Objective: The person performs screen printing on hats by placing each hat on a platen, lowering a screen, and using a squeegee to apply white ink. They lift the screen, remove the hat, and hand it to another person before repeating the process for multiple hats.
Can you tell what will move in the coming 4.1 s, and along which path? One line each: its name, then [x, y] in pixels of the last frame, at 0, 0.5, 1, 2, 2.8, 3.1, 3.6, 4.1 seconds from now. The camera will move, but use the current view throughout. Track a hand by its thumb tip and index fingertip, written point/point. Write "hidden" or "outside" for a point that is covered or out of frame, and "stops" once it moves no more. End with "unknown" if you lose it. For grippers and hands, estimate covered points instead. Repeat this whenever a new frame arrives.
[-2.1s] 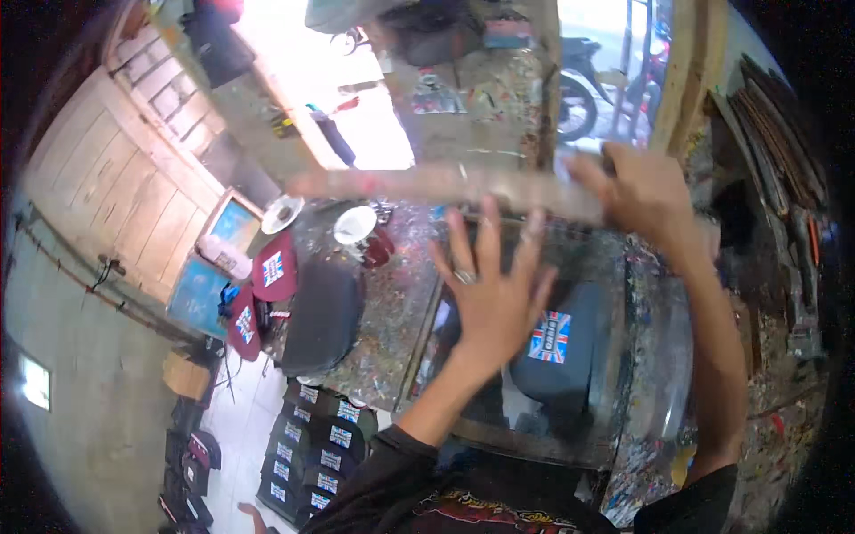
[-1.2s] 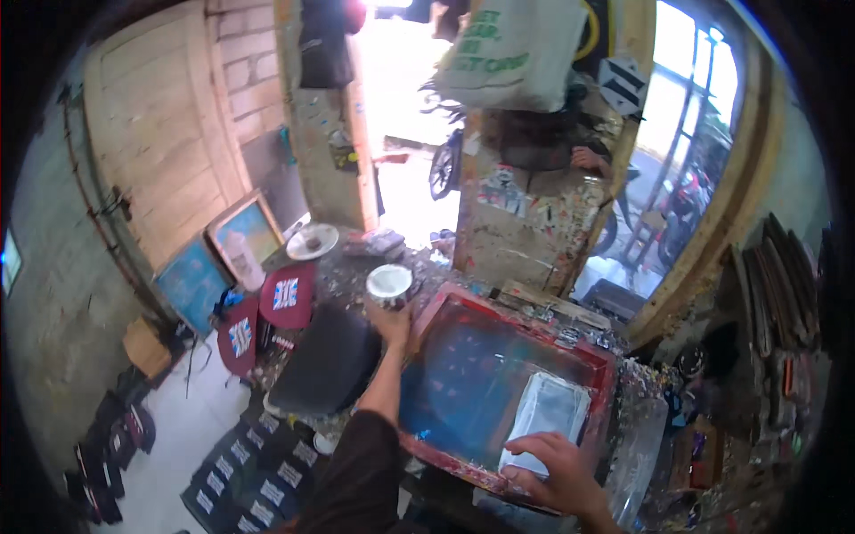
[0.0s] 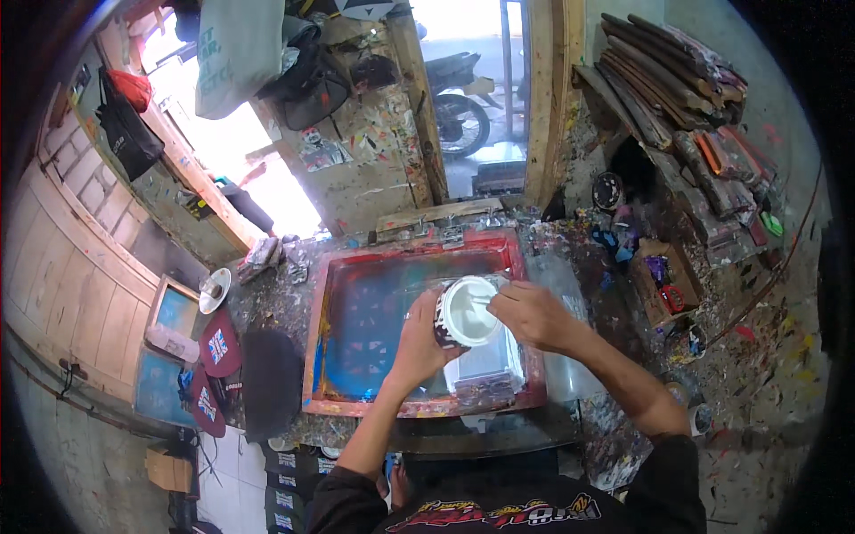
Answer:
maroon cup of white ink: [466, 312] [438, 282] [422, 279] [388, 288] [285, 289] stops
ink-coated spoon: [481, 302] [490, 272] [490, 277] [375, 250] [267, 274] stops
small squeegee: [484, 390] [484, 390] [484, 390] [482, 396] [474, 263] [462, 269] [483, 368] [478, 304]
left hand: [466, 348]/[442, 289] [433, 311]/[414, 266] [419, 308]/[400, 261] [401, 317]/[385, 274] [413, 412]/[399, 380] [420, 426]/[409, 406] stops
right hand: [495, 314]/[496, 309] [534, 257]/[531, 272] [508, 275]/[517, 280] [488, 411]/[487, 395] [476, 290]/[470, 275] [466, 283]/[456, 271] [492, 375]/[487, 367] [489, 312]/[481, 309]

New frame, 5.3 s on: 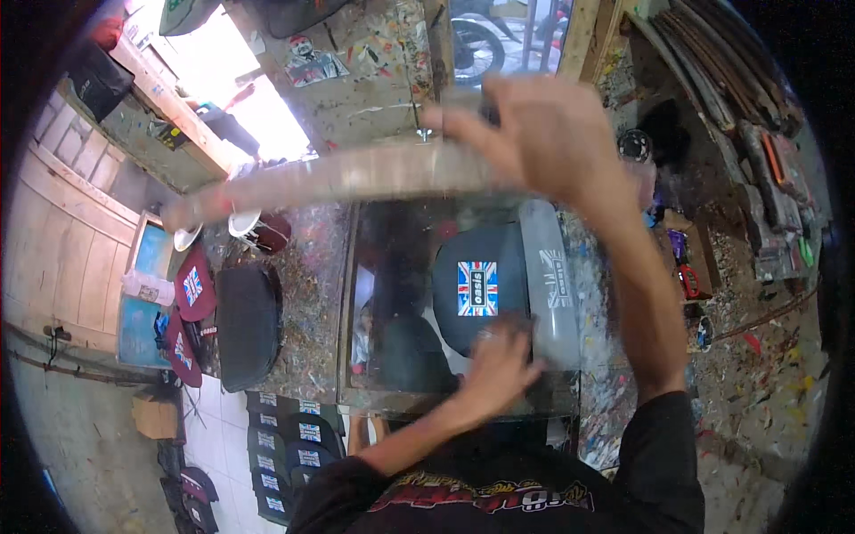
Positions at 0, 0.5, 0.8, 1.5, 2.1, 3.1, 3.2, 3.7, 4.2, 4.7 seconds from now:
red wooden screen printing frame: [407, 174] [403, 106] [413, 97] [392, 99] [402, 108] [403, 106] [403, 107] [408, 106] [425, 262] [420, 266]
small squeegee: [470, 101] hidden hidden hidden hidden hidden hidden hidden [489, 316] [497, 214]
clear alignment sheet with white logo: [552, 283] [552, 283] [552, 283] [552, 283] [508, 293] [510, 293] [511, 293] [516, 291] [588, 283] [588, 283]
gray hat panel with flag logo: [478, 290] [489, 293] [508, 293] [326, 436] hidden hidden hidden hidden hidden hidden
left hand: [524, 356]/[513, 327] [455, 337]/[454, 332] [462, 334]/[460, 329] [527, 375]/[539, 352] [456, 345]/[454, 310] [456, 348]/[451, 311] unknown
right hand: [454, 136]/[510, 118] [445, 7]/[498, 14] outside/[497, 6] outside outside outside outside outside [474, 337]/[488, 312] [487, 238]/[481, 229]

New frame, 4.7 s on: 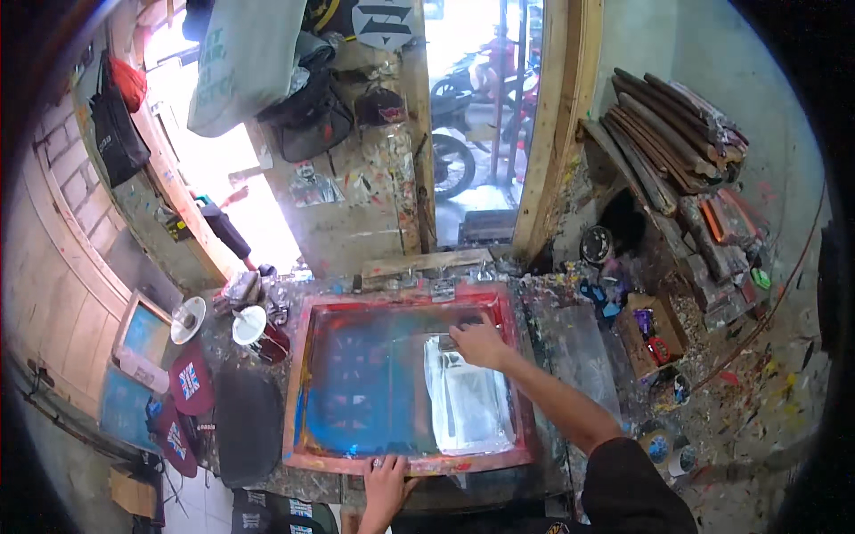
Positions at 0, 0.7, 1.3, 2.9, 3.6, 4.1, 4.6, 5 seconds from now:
red wooden screen printing frame: [403, 380] [404, 379] [412, 269] hidden [390, 234] [388, 231] [388, 233] [406, 249]
small squeegee: [470, 327] [468, 428] [459, 186] hidden hidden hidden hidden hidden
clear alignment sheet with white logo: [583, 363] [583, 363] [583, 363] [583, 363] [488, 394] [490, 394] [489, 394] [605, 372]
black hat panel with flag logo: hidden hidden hidden [455, 397] [465, 397] [467, 398] [466, 398] [474, 390]
left hand: [419, 478]/[402, 464] [409, 470]/[389, 451] [515, 458]/[517, 436] [484, 471]/[487, 451] [448, 450]/[442, 421] [445, 452]/[443, 421] [446, 453]/[445, 422] [510, 404]/[503, 378]
right hand: [463, 350]/[457, 342] [460, 442]/[476, 423] [438, 204]/[478, 205] unknown

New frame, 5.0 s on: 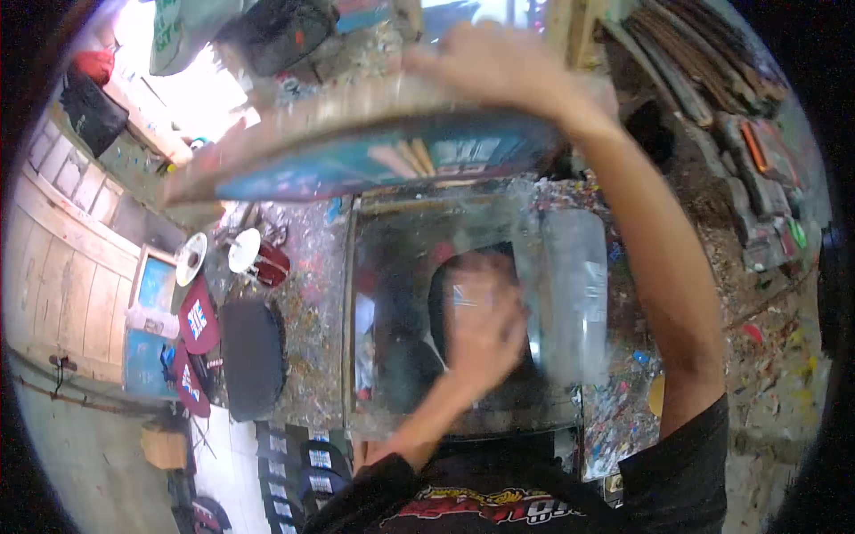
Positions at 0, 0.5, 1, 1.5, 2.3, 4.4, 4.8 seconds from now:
red wooden screen printing frame: [381, 147] [409, 294] [403, 297] [407, 294] [380, 160] [369, 156] [372, 133]
small squeegee: hidden [465, 353] [463, 276] [473, 358] [421, 74] hidden hidden
clear alignment sheet with white logo: [577, 294] [577, 294] [577, 294] [577, 294] [577, 294] [577, 294] [498, 308]
left hand: [513, 321]/[505, 291] [410, 399]/[396, 380] [413, 404]/[402, 382] [408, 406]/[400, 386] [550, 378]/[551, 350] [477, 397]/[480, 373] [456, 369]/[448, 343]
right hand: [396, 72]/[444, 76] [464, 360]/[461, 344] [471, 275]/[461, 267] [481, 370]/[468, 353] [400, 105]/[450, 80] [393, 35]/[422, 34] [392, 22]/[436, 22]

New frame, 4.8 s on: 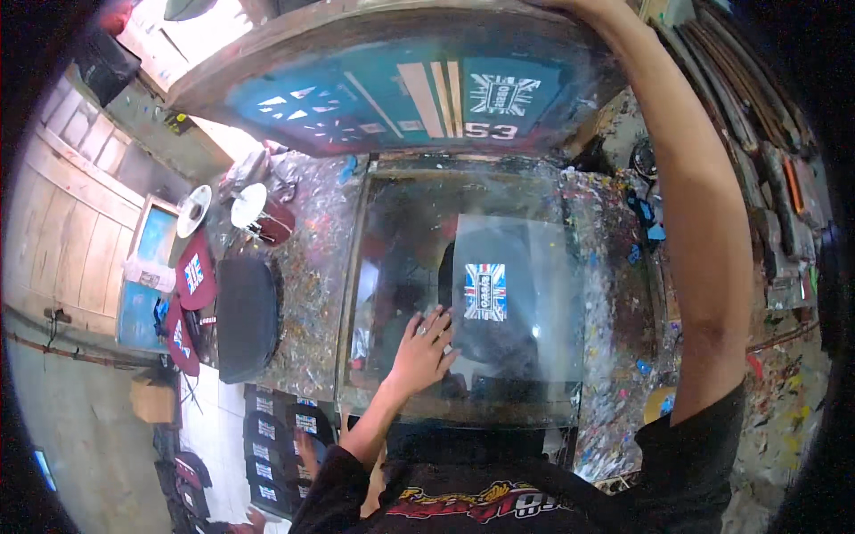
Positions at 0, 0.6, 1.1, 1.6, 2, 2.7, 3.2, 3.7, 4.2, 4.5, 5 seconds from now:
red wooden screen printing frame: [401, 91] [394, 96] [397, 91] [385, 91] [411, 240] [409, 270] [419, 269] [402, 129] [395, 92] [371, 97] [397, 95]
small squeegee: hidden hidden hidden hidden [477, 273] [481, 232] [479, 337] [473, 57] hidden hidden hidden
clear alignment sheet with white logo: [512, 296] [505, 293] [506, 295] [512, 294] [643, 307] stops
black hat panel with flag logo: [486, 292] [480, 296] [480, 296] [475, 295] [475, 295] hidden hidden [477, 296] [474, 292] [293, 450] hidden
charcoal hat panel with flag logo: hidden hidden hidden hidden hidden hidden hidden hidden hidden [458, 313] [481, 295]
left hand: [457, 353]/[452, 324] [449, 354]/[447, 315] [449, 351]/[447, 313] [494, 355]/[488, 319] [386, 319]/[374, 277] [419, 385]/[401, 365] [416, 380]/[392, 357] [454, 358]/[454, 345] [419, 348]/[415, 338] [268, 473]/[259, 456] [464, 356]/[466, 325]
right hand: outside outside outside outside/[487, 7] [455, 284]/[488, 253] [479, 245]/[473, 233] [462, 355]/[483, 331] [439, 71]/[508, 78] outside outside outside

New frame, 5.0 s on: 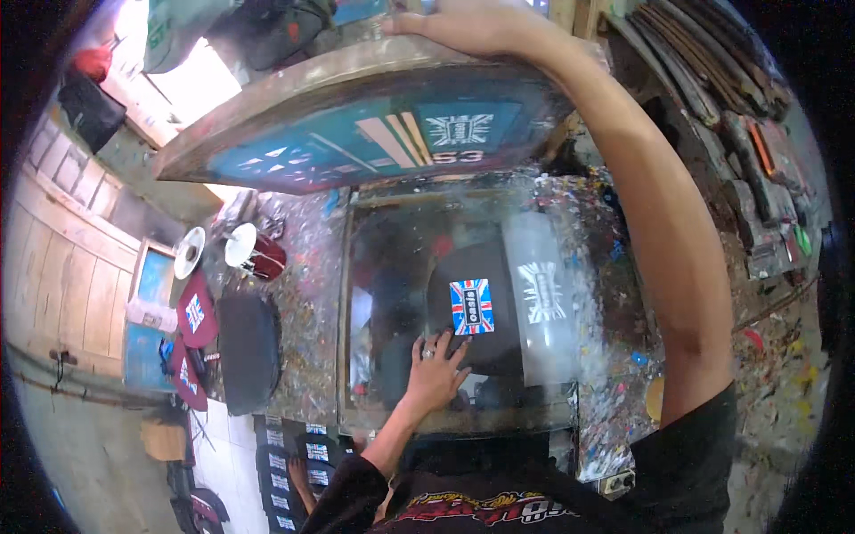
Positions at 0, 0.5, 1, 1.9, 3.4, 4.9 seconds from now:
red wooden screen printing frame: [374, 127] [376, 119] [378, 121] [376, 124] [362, 180] [415, 284]
small squeegee: hidden hidden hidden hidden [424, 112] [479, 360]
clear alignment sheet with white logo: [540, 296] [482, 292] [482, 291] [487, 300] [619, 377] [619, 377]
charcoal hat panel with flag logo: [473, 308] [472, 308] [471, 308] [472, 311] [468, 327] hidden
left hand: [465, 368]/[464, 338] [454, 369]/[450, 332] [452, 368]/[445, 333] [453, 370]/[448, 332] [437, 279]/[403, 245] [414, 399]/[405, 375]
right hand: [394, 19]/[441, 18] [395, 8]/[435, 9] [395, 4]/[431, 5] [394, 3]/[433, 3] [399, 133]/[464, 127] [479, 372]/[477, 353]

